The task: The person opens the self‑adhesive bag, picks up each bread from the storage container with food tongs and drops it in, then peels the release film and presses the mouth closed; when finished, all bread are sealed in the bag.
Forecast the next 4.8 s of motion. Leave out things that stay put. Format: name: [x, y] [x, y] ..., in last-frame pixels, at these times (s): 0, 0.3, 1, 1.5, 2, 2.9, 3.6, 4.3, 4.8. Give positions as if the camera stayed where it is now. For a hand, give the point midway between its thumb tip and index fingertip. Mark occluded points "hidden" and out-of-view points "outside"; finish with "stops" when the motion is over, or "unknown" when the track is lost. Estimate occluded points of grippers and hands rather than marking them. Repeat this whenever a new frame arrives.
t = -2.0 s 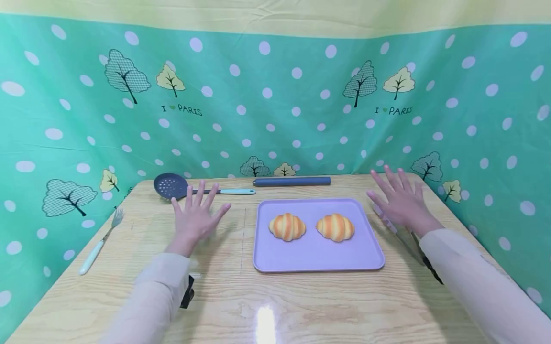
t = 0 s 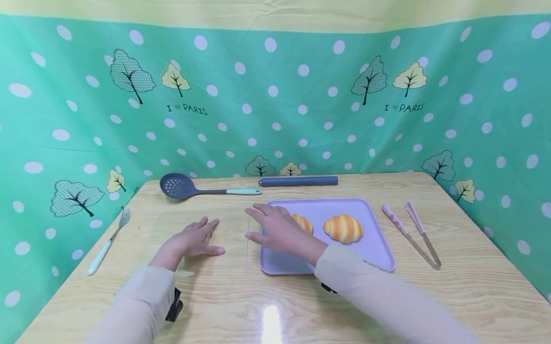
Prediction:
left hand: [215, 237] [212, 236] [212, 235] [212, 235] [211, 235] [212, 231] [209, 232] [203, 225] [201, 215]
right hand: [242, 223] [235, 227] [233, 234] [237, 239] [237, 241] [237, 241] [238, 243] [239, 245] [241, 248]

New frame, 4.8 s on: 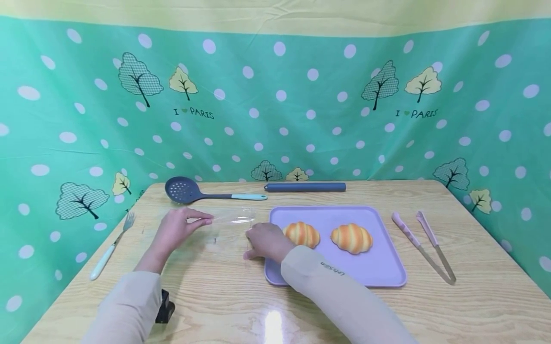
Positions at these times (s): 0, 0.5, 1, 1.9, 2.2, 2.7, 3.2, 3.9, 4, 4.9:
right hand: [246, 255] [247, 255] [247, 254] [247, 255] [246, 255] [245, 249] [247, 243] [261, 229] [266, 227] [344, 212]

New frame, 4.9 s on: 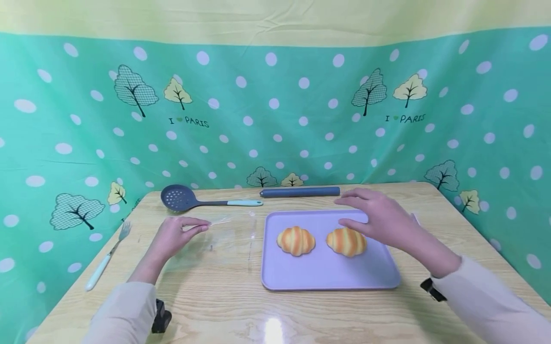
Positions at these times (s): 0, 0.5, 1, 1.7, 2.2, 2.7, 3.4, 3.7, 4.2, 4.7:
pink-tipped metal food tongs: [419, 246] [419, 246] [419, 246] [419, 246] [417, 245] [418, 246] [427, 227] [423, 213] [412, 208] [399, 215]
right hand: [337, 214] [387, 213] [413, 223] [416, 230] [413, 235] [411, 236] [421, 221] [418, 216] [408, 209] [390, 219]

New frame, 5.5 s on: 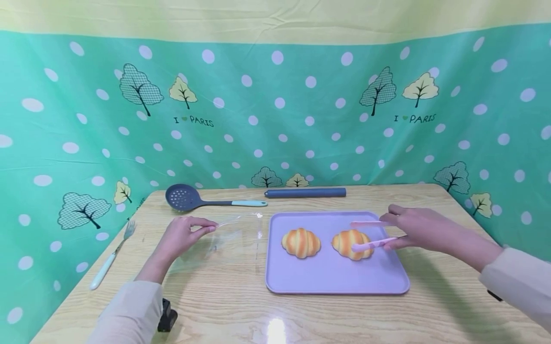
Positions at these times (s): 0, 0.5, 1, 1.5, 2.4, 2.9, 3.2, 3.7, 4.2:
pink-tipped metal food tongs: [394, 232] [392, 233] [392, 233] [390, 234] [393, 235] [386, 224] [367, 218] [332, 212] [305, 212]
striped croissant bread: [353, 245] [353, 245] [353, 245] [353, 245] [355, 245] [347, 232] [328, 226] [296, 222] [273, 222]
right hand: [382, 241] [377, 238] [377, 238] [377, 240] [380, 241] [374, 228] [354, 222] [318, 218] [293, 218]

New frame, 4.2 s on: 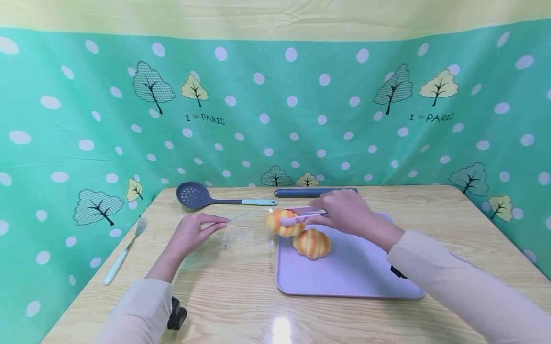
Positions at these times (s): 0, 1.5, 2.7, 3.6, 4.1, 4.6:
pink-tipped metal food tongs: [318, 213] [258, 224] [242, 231] [268, 222] [287, 219] [310, 214]
striped croissant bread: [285, 223] [230, 237] [218, 248] stops
right hand: [306, 219] [249, 226] [235, 236] [258, 225] [279, 225] [301, 221]

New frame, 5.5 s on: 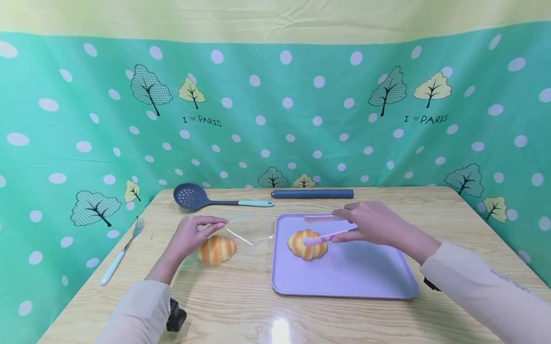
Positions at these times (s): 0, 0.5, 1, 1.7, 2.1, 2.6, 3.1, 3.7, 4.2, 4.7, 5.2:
pink-tipped metal food tongs: [342, 226] [347, 236] [347, 238] [346, 239] [341, 234] [318, 224] [294, 222] [277, 222] [275, 219] [272, 224] [271, 228]
striped croissant bread: [307, 245] [307, 245] [307, 244] [306, 244] [300, 238] [278, 230] [258, 230] [243, 228] [240, 224] [239, 227] [239, 230]
left hand: [220, 226] [221, 226] [220, 225] [220, 225] [219, 223] [220, 222] [220, 220] [219, 220] [218, 216] stops
right hand: [331, 231] [337, 240] [336, 242] [335, 243] [328, 238] [304, 228] [283, 227] [266, 226] [262, 223] [263, 229] [262, 233]

